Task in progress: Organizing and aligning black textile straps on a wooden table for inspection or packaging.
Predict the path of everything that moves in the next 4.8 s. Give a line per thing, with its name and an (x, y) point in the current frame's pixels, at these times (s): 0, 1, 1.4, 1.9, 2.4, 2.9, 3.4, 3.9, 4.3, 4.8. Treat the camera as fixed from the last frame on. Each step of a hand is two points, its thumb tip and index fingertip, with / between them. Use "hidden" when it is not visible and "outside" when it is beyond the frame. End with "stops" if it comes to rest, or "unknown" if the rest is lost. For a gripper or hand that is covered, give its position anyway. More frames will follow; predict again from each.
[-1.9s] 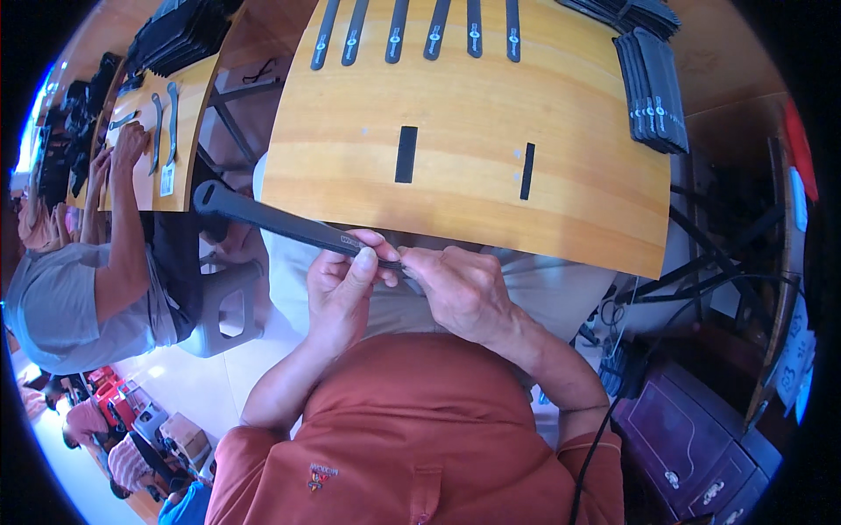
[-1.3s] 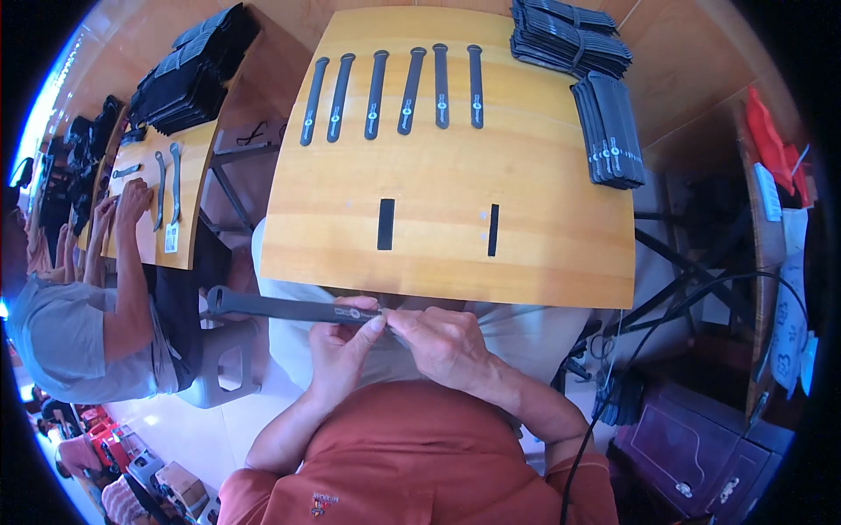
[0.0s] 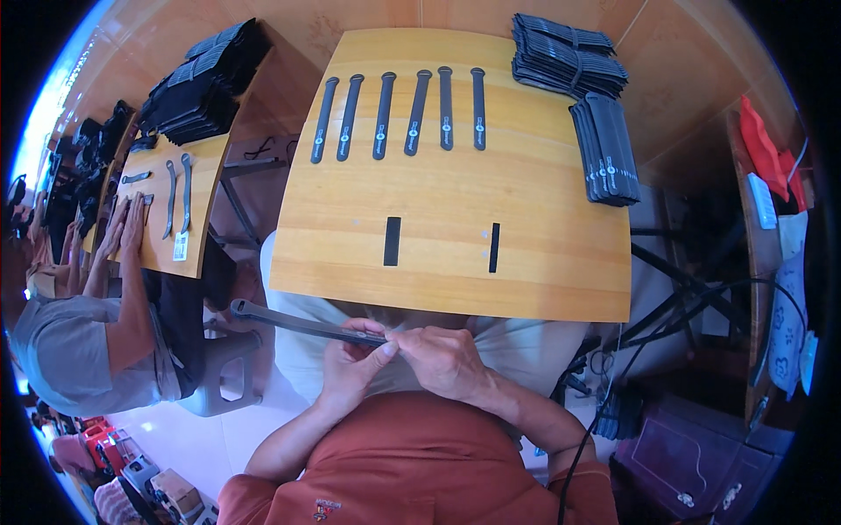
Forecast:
black strap stack with logo (thinning to one strap): (310, 327) (336, 313) (345, 323) (402, 394) (373, 348) (364, 319) (366, 286) (370, 301) (331, 310) (323, 329)
black strap with logo: hidden hidden hidden (653, 157) (563, 132) (524, 143) stops
thin pen-like pick tool: hidden hidden hidden (682, 197) (622, 226) (562, 253) (509, 275) (443, 327) hidden hidden
left hand: (391, 344)/(378, 327) (379, 379)/(387, 363) (377, 390)/(383, 384) (359, 404)/(366, 399) (363, 397)/(368, 395) (380, 386)/(384, 380) (402, 363)/(404, 354) (417, 385)/(425, 364) (406, 369)/(397, 349) (394, 351)/(397, 331)
right hand: (403, 349)/(393, 335) (388, 382)/(379, 371) (398, 370)/(393, 366) (694, 151)/(686, 146) (597, 159)/(597, 149) (546, 200)/(542, 189) (487, 271)/(490, 244) (409, 343)/(401, 323) (422, 329)/(414, 304) (419, 356)/(411, 340)

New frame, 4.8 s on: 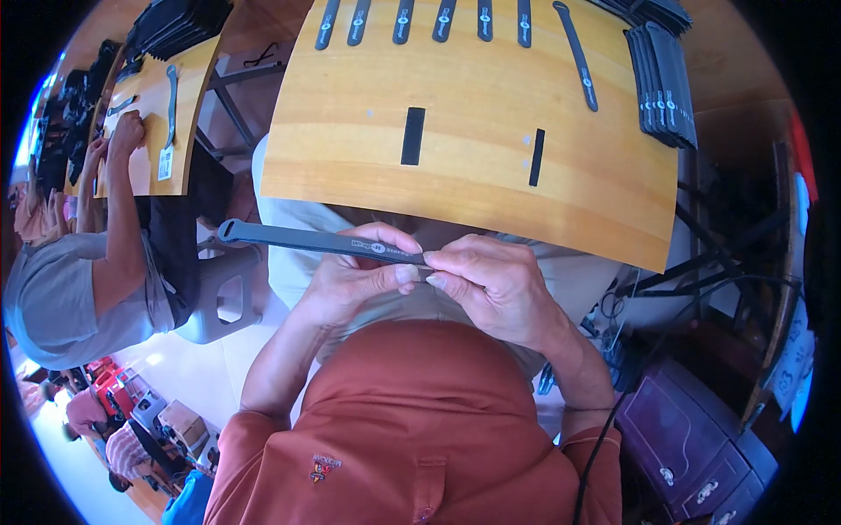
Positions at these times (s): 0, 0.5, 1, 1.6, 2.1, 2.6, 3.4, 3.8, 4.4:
black strap stack with logo (thinning to one strap): (322, 243) (314, 249) (326, 308) (330, 311) (346, 321) (316, 283) (308, 262) (313, 245) (364, 302)
left hand: (408, 271)/(413, 246) (410, 275)/(412, 251) (411, 269)/(407, 252) (406, 267)/(404, 255) (411, 265)/(406, 249) (402, 280)/(404, 266) (402, 264)/(406, 245) (407, 264)/(402, 248) (385, 300)/(400, 278)
right hand: (438, 280)/(431, 260) (438, 278)/(434, 261) (441, 281)/(432, 256) (446, 276)/(433, 252) (442, 275)/(433, 247) (434, 277)/(428, 266) (432, 268)/(417, 248) (426, 270)/(416, 253) (433, 308)/(418, 290)

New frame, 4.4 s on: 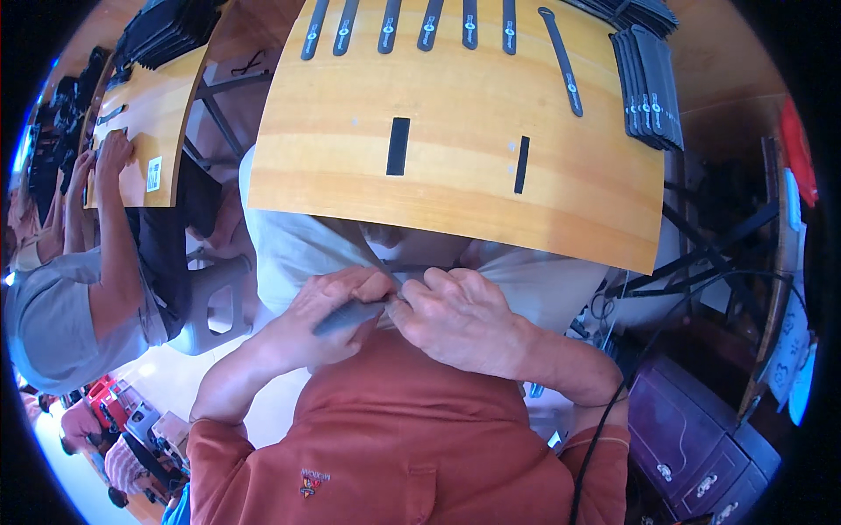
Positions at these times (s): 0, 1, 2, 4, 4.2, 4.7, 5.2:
black strap stack with logo (thinning to one strap): (352, 314) (344, 235) (320, 272) (259, 251) (248, 253) (242, 257) (244, 269)
black strap with logo: hidden hidden outside (288, 144) stops
left hand: (373, 311)/(388, 289) (374, 323)/(378, 313) (326, 343)/(323, 341) (331, 307)/(328, 280) (328, 306)/(326, 279) (335, 309)/(326, 287) (344, 303)/(331, 288)
right hand: (421, 318)/(406, 300) (402, 325)/(385, 312) (754, 107)/(750, 96) (371, 297)/(354, 277) (366, 312)/(350, 293) (364, 315)/(351, 296) (368, 311)/(358, 294)

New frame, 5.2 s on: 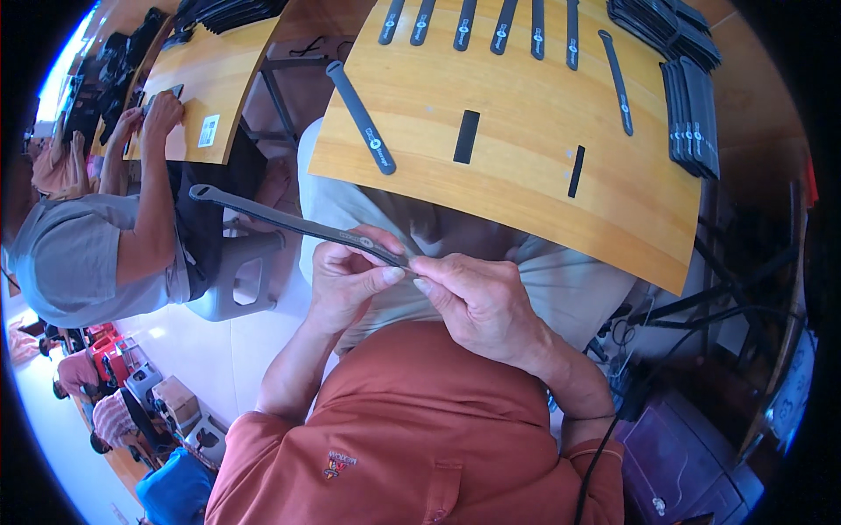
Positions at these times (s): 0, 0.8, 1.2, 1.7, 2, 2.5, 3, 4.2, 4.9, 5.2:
black strap stack with logo (thinning to one strap): (302, 226) (312, 301) (362, 350) (383, 367) (340, 348) (337, 309) (373, 238) (408, 176) (457, 335) (485, 386)
left hand: (397, 276)/(387, 260) (403, 278)/(403, 266) (408, 274)/(417, 269) (416, 281)/(423, 277) (425, 287)/(424, 284) (433, 290)/(426, 279) (438, 283)/(432, 252) (438, 274)/(437, 268) (438, 384)/(437, 384) (368, 450)/(365, 440)
right hand: (423, 285)/(417, 266) (445, 287)/(435, 268) (460, 288)/(451, 276) (450, 281)/(443, 269) (448, 289)/(444, 277) (451, 293)/(442, 260) (452, 284)/(443, 256) (475, 282)/(469, 261) (537, 286)/(541, 280) (746, 193)/(739, 187)

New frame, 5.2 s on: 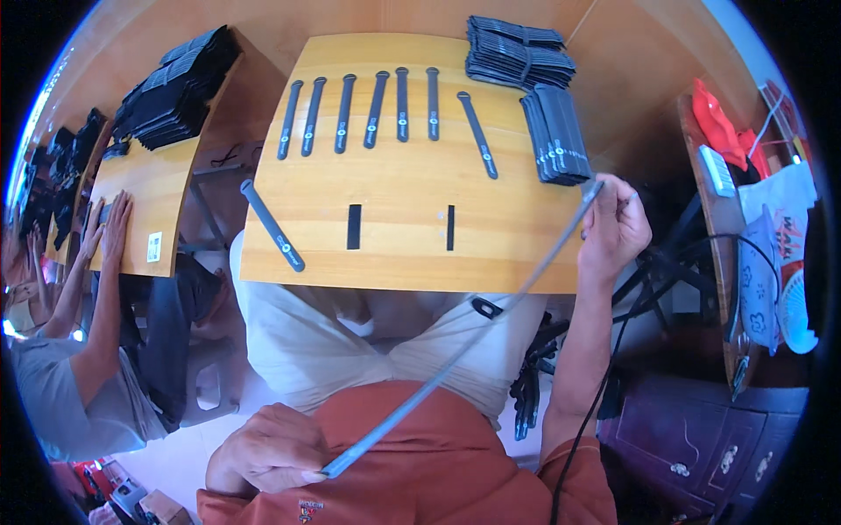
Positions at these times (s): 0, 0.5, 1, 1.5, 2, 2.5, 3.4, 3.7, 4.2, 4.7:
black strap stack with logo (thinning to one strap): (401, 413) (317, 423) (337, 400) (363, 380) (369, 381) (378, 380) (384, 373) (383, 372) (385, 356) (408, 332)
black strap with logo: (545, 262) (510, 186) (532, 204) (540, 224) (544, 231) stops
thin pen-like pick tool: hidden hidden (601, 219) (586, 257) hidden hidden (527, 158) (529, 150) (535, 171) (535, 171)
left hand: (321, 480)/(319, 475) (299, 462)/(300, 458) (313, 449)/(314, 445) (332, 440)/(329, 435) (337, 433)/(334, 432) (353, 429)/(352, 427) (356, 420)/(354, 422) (359, 419)/(353, 420) (366, 396)/(362, 399) (371, 351)/(369, 332)
right hand: (605, 177)/(598, 175) (581, 194)/(581, 186) (601, 229)/(603, 219) (585, 259)/(588, 252) (584, 279)/(585, 268) (575, 274)/(580, 252) (529, 181)/(529, 170) (529, 180)/(529, 172) (430, 318)/(409, 297) (409, 331)/(401, 317)

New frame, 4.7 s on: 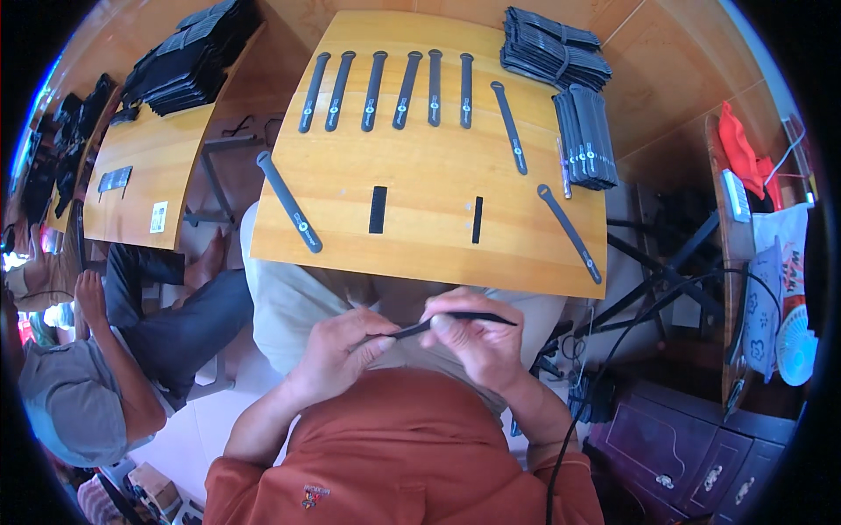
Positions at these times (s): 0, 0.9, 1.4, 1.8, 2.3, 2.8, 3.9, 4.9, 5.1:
black strap stack with logo (thinning to one strap): (431, 324) (426, 295) (433, 235) (432, 198) stops
left hand: (390, 340)/(389, 320) (349, 299)/(358, 283) (359, 229)/(359, 224) (366, 186)/(369, 184) (365, 188)/(363, 188) (364, 192)/(362, 191) stops
right hand: (434, 323)/(427, 309) (491, 304)/(485, 289) (495, 246)/(493, 237) (499, 213)/(495, 204) (502, 209)/(501, 202) stops

